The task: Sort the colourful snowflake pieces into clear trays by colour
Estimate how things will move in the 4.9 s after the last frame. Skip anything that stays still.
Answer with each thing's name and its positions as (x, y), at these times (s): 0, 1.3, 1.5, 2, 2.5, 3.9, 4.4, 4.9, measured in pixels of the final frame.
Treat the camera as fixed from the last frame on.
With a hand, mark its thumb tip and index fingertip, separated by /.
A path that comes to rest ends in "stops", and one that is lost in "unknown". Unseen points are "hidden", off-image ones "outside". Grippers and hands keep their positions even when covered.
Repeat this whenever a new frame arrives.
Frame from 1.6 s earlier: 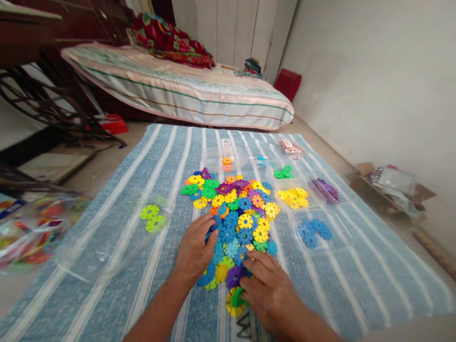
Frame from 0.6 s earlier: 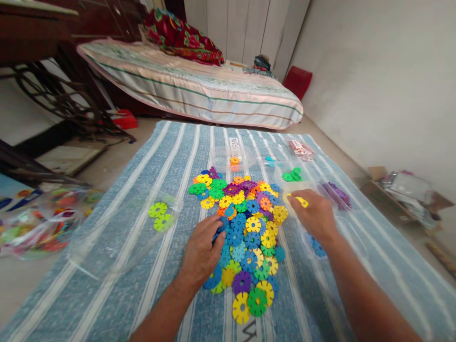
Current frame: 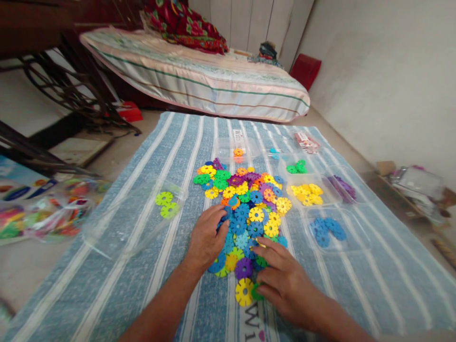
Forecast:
purple snowflake piece: (244, 269) (249, 253) (254, 219) (327, 177) hidden hidden hidden hidden
blue snowflake piece: hidden hidden (249, 249) (249, 249) (249, 249) (249, 249) (253, 241) (325, 221)
right hand: (260, 285)/(260, 287) (252, 249)/(254, 254) (256, 215)/(258, 221) (330, 173)/(331, 177) (314, 195)/(312, 194) (263, 233)/(261, 226) (261, 237)/(257, 239) (324, 222)/(323, 227)

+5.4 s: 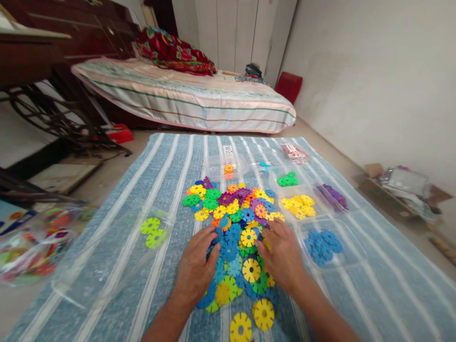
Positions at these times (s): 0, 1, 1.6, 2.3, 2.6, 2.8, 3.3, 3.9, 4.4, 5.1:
yellow snowflake piece: (266, 249) (266, 249) (266, 249) (265, 259) (272, 252) (284, 238) hidden hidden hidden hidden
yellow snowflake piece: (249, 237) (249, 237) (249, 237) (249, 237) (249, 237) (249, 237) (249, 237) (251, 261) (304, 201) hidden
right hand: (261, 242)/(258, 237) (307, 237)/(305, 243) (278, 254)/(273, 248) (269, 255)/(267, 262) (275, 247)/(274, 255) (288, 231)/(285, 237) (278, 233)/(272, 230) (257, 261)/(251, 261) (307, 212)/(306, 208) (249, 283)/(249, 274)

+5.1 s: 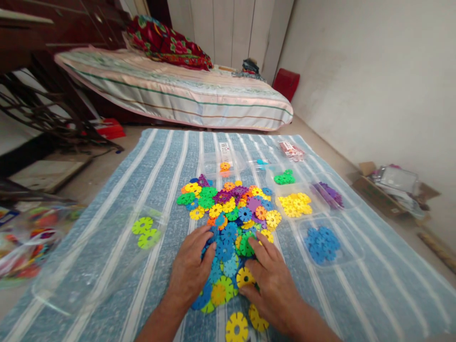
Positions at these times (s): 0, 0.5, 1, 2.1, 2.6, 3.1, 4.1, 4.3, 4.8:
yellow snowflake piece: (245, 277) (301, 201) hidden hidden hidden hidden hidden hidden hidden
green snowflake piece: (262, 262) (262, 262) (262, 262) (262, 262) (263, 266) (281, 179) hidden hidden hidden
green snowflake piece: (247, 244) (247, 244) (247, 244) (247, 244) (247, 244) (247, 244) (249, 253) (252, 246) (279, 179)
right hand: (245, 282)/(245, 273) (306, 211)/(307, 207) (261, 283)/(256, 273) (277, 238)/(273, 237) (269, 268)/(263, 263) (286, 193)/(285, 190) (247, 259)/(242, 252) (253, 250)/(248, 242) (279, 192)/(279, 187)

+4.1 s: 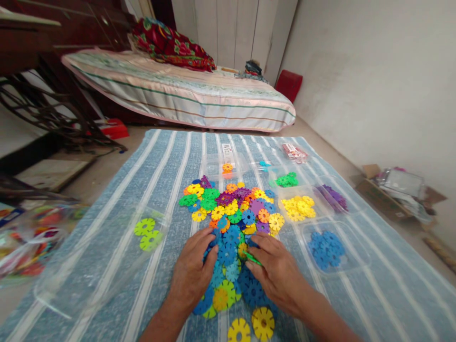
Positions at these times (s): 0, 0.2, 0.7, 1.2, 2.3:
green snowflake piece: (252, 256) (255, 249) (283, 181) (282, 180) hidden
right hand: (250, 263)/(245, 255) (255, 254)/(250, 245) (283, 194)/(283, 189) (255, 261)/(253, 256) (257, 225)/(254, 224)

